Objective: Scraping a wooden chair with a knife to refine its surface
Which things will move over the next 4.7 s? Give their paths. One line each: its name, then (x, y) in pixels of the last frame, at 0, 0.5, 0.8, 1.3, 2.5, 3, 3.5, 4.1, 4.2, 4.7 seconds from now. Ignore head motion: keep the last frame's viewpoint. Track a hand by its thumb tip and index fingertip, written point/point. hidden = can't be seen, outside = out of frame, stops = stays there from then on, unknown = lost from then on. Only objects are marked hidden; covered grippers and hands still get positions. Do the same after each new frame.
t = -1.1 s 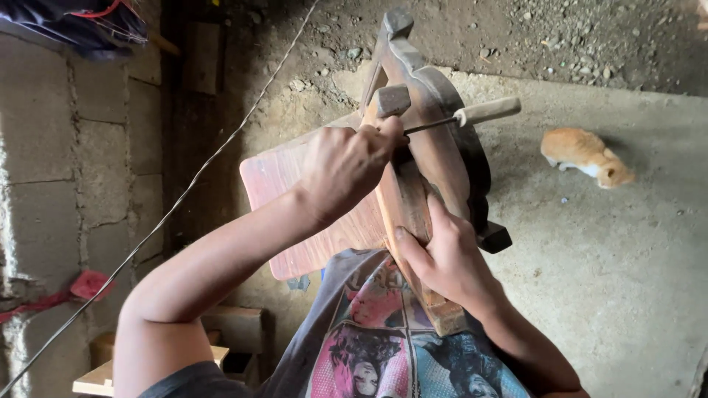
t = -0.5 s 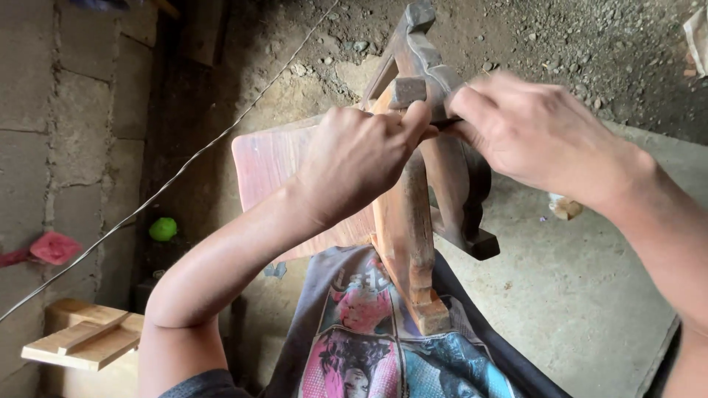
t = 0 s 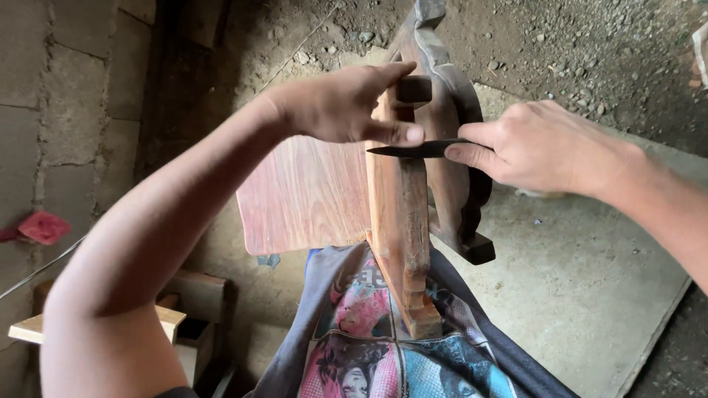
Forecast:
knife with pale handle: (448, 148) (448, 146) (445, 131) (429, 144) (444, 127) (430, 126) (430, 125) (430, 126) (437, 127) (446, 124)
small wooden chair: (382, 182) (387, 175) (385, 167) (387, 170) (389, 182) (381, 169) (389, 170) stops
left hand: (417, 143)/(410, 60) (413, 150)/(415, 88) (412, 138)/(414, 89) (408, 142)/(425, 100) (428, 161)/(377, 154) (466, 316)/(434, 292) stops
right hand: (452, 156)/(476, 164) (449, 154)/(486, 156) (448, 140)/(475, 137) (429, 148)/(467, 170) (441, 133)/(470, 146) (422, 137)/(461, 135) (427, 124)/(460, 124) (426, 134)/(463, 136) (432, 138)/(463, 150) (441, 136)/(477, 150)

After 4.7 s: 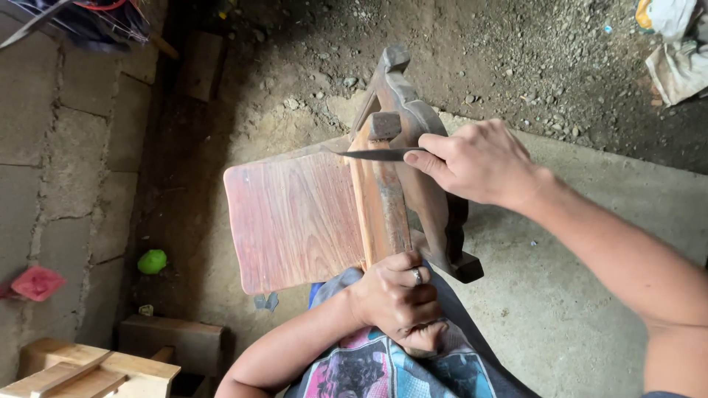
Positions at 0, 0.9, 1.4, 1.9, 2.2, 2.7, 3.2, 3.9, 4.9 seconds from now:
knife with pale handle: (414, 154) (411, 164) (415, 164) (412, 169) (409, 160) (421, 154) (425, 162) (505, 144) (406, 171)
small wooden chair: (367, 199) (347, 203) (343, 202) (336, 203) (331, 204) (334, 200) (332, 200) (348, 233) (332, 217)
left hand: (445, 325)/(420, 313) (437, 326)/(413, 312) (432, 322)/(410, 310) (427, 322)/(407, 312) (423, 323)/(405, 315) (421, 322)/(403, 313) (420, 321)/(402, 313) (372, 188)/(380, 153) (356, 181)/(371, 183)
right hand: (409, 164)/(445, 175) (404, 173)/(441, 177) (407, 170)/(440, 172) (410, 179)/(444, 169) (402, 171)/(442, 167) (412, 167)/(445, 165) (421, 175)/(439, 162) (497, 141)/(505, 142) (399, 175)/(447, 170)

